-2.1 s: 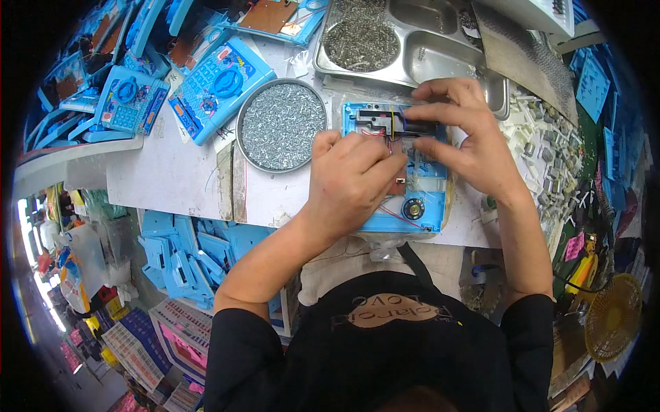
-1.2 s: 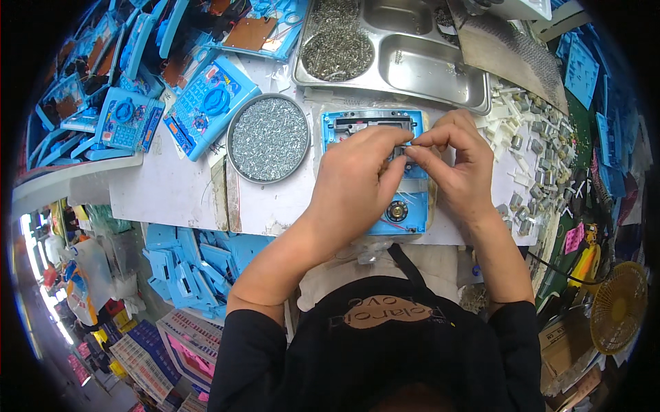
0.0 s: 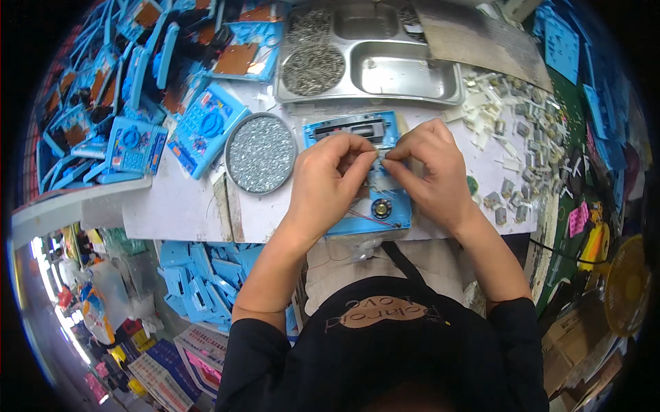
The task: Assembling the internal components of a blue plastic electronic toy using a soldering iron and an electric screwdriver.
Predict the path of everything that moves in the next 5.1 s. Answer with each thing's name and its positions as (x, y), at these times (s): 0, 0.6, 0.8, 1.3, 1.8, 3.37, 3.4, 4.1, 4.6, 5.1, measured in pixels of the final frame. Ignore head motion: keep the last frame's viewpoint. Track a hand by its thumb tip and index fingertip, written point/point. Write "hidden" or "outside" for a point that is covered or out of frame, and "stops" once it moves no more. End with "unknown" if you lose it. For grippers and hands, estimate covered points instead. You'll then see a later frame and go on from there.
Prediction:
black-handled soldering iron: hidden (615, 222) (610, 236) (468, 212) (461, 208) (468, 201) (468, 201) (463, 200) stops
left hand: (365, 157)/(363, 152) (364, 161)/(361, 155) (372, 163)/(370, 157) (378, 171)/(381, 163) (380, 171)/(381, 162) (373, 165)/(381, 154) stops
right hand: (393, 163)/(400, 157) (617, 208)/(612, 197) (609, 256)/(611, 241) (452, 214)/(463, 198) (445, 209)/(456, 194) (456, 203)/(467, 187) (456, 202)/(467, 187) (448, 201)/(458, 186) (443, 200)/(453, 185) (444, 202)/(453, 189)

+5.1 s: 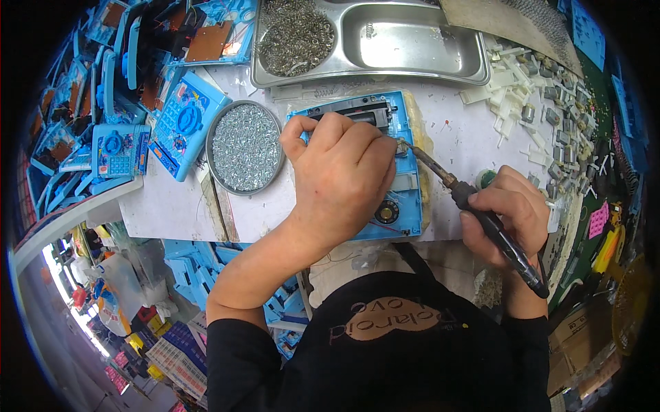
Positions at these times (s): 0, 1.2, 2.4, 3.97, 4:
black-handled soldering iron: (481, 212) (505, 199) (391, 119) (450, 201) (450, 200)
thin red wire: hidden (331, 157) (356, 137) stops
left hand: (381, 156)/(389, 148) (297, 199)/(259, 148) (350, 148)/(346, 143) (348, 147)/(341, 146) (347, 148)/(341, 146)
right hand: (461, 207)/(475, 198) (491, 197)/(508, 183) (371, 136)/(352, 80) (430, 196)/(436, 181) (431, 195)/(437, 180)

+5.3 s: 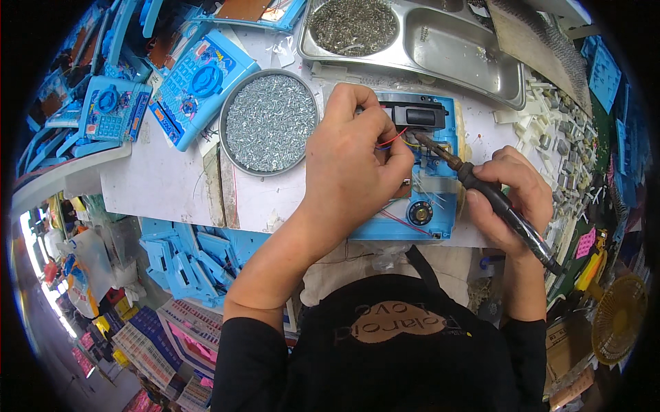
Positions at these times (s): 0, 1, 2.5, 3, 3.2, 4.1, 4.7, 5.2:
black-handled soldering iron: (490, 194) (532, 216) (516, 256) (515, 252) (525, 253) (518, 250) (516, 249) (535, 249)
left hand: (392, 142)/(384, 139) (405, 168)/(402, 147) (408, 201)/(417, 195) (407, 200)/(417, 195) (406, 201)/(418, 195) (398, 208)/(418, 200) stops
right hand: (466, 190)/(480, 168) (513, 219)/(529, 193) (487, 255)/(488, 240) (492, 255)/(494, 238) (505, 258)/(508, 238) (495, 257)/(495, 241) (487, 252)/(488, 236) (518, 256)/(519, 231)

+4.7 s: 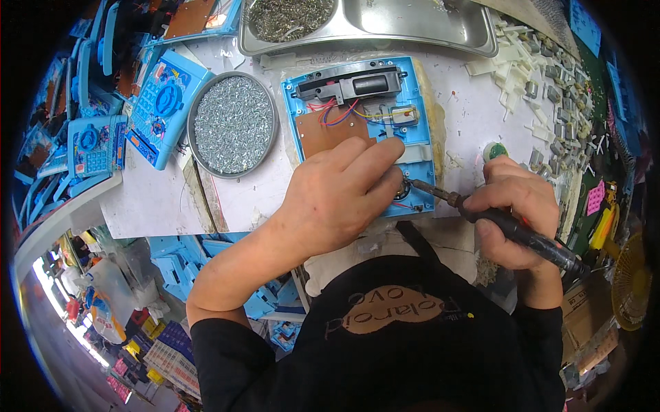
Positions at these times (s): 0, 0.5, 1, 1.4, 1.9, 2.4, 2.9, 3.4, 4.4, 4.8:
black-handled soldering iron: (495, 219) (525, 216) (550, 219) (633, 247) (629, 198) hidden hidden hidden hidden hidden
left hand: (379, 188)/(398, 173) (379, 189)/(398, 174) (383, 200)/(401, 185) (365, 205)/(366, 179) (329, 185)/(318, 173) (376, 153)/(378, 135) (380, 144)/(391, 121) (380, 147)/(385, 125) (381, 126)/(397, 110) (389, 117)/(385, 114)
right hand: (479, 221)/(475, 203) (515, 222)/(513, 193) (537, 222)/(537, 189) (631, 237)/(632, 227) (628, 194)/(623, 181) (411, 121)/(435, 113) (415, 117)/(431, 113) (417, 120)/(421, 113) unknown

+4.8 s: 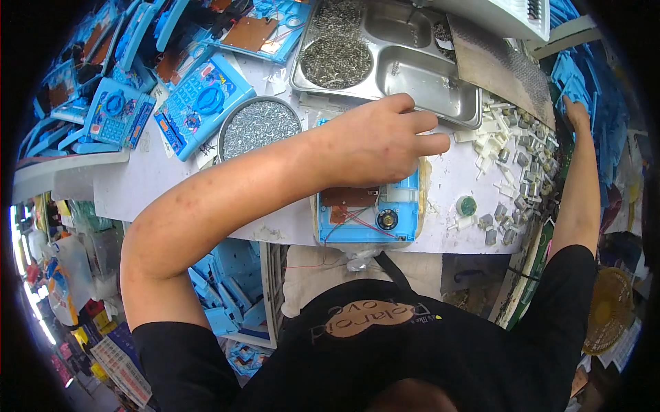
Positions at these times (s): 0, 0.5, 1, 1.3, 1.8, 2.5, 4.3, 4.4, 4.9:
blue plastic back cover: (572, 84) (592, 112) (388, 154) (381, 177) (365, 181) stops
left hand: (393, 166)/(390, 163) (377, 158)/(417, 138) (362, 176)/(340, 120) (352, 182)/(335, 128) (333, 194)/(315, 150) (266, 151)/(263, 151) (334, 140)/(319, 142) (335, 140)/(321, 140) (263, 151)/(256, 150)
right hand: (561, 97)/(572, 108) (604, 112)/(597, 115) (441, 201)/(462, 150) (414, 220)/(436, 172) (396, 230)/(404, 176) (339, 146)/(346, 141) (421, 134)/(421, 124) (420, 134)/(420, 124) (287, 117)/(285, 111)

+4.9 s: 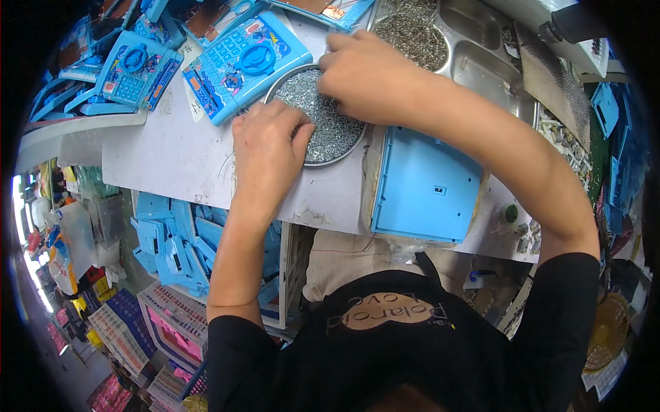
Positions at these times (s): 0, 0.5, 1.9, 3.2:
grey electric screwdriver: (577, 23) hidden hidden (575, 76)
left hand: (309, 127)/(301, 125) (299, 113)/(291, 113) (350, 189)/(353, 183) (430, 221)/(445, 215)
right hand: (340, 92)/(339, 86) (305, 82)/(305, 80) (452, 225)/(459, 212) unknown

